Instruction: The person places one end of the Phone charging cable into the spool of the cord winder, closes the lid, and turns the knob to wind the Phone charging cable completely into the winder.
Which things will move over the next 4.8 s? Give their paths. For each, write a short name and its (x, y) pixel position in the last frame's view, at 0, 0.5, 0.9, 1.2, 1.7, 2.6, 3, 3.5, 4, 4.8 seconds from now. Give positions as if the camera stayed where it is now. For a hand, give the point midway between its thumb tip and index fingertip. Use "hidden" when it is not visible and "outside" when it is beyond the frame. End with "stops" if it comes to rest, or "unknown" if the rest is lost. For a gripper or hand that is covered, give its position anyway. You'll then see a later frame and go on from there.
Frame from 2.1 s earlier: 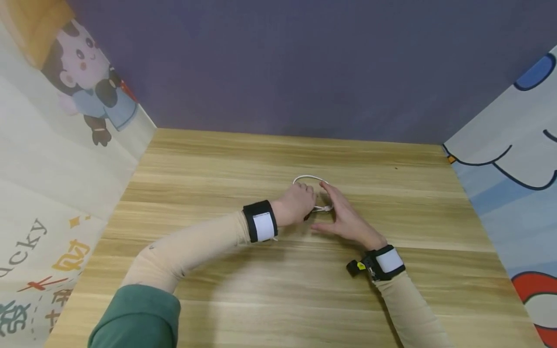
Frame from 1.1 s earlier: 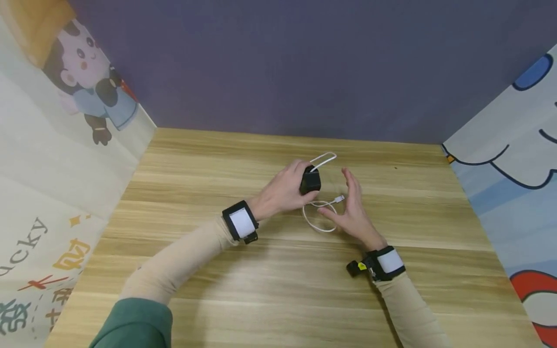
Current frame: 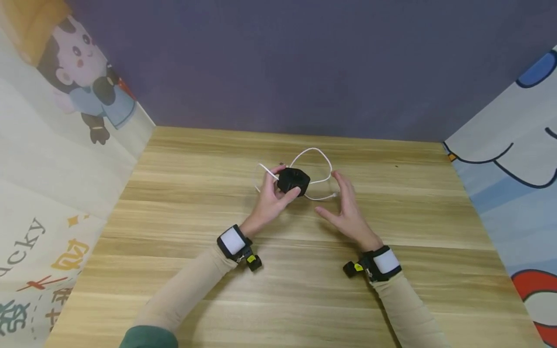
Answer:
black hexagonal cord winder: (293, 181) (296, 199) (293, 205) (292, 209) stops
white phone charging cable: (311, 176) (297, 183) (297, 185) stops
left hand: (294, 179) (297, 197) (296, 204) (294, 208) (292, 209) (286, 216) (285, 218) stops
right hand: (327, 190) (311, 201) (302, 207) (299, 210) (298, 210) (296, 213) stops

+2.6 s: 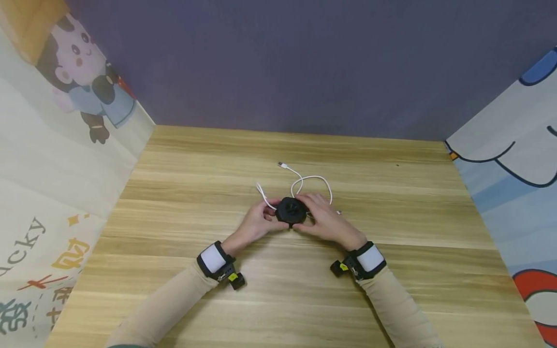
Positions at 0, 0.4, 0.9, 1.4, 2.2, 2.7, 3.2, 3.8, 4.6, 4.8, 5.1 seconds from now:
black hexagonal cord winder: (291, 212) (291, 212) (290, 212) (291, 211) (291, 211) (292, 206) (296, 196) (299, 189) (306, 179) stops
left hand: (287, 215) (285, 217) (283, 220) (283, 218) (282, 218) (282, 212) (287, 206) (293, 194) (301, 185) stops
right hand: (296, 213) (295, 213) (295, 213) (294, 212) (292, 213) (294, 207) (299, 198) (302, 190) (309, 179) stops

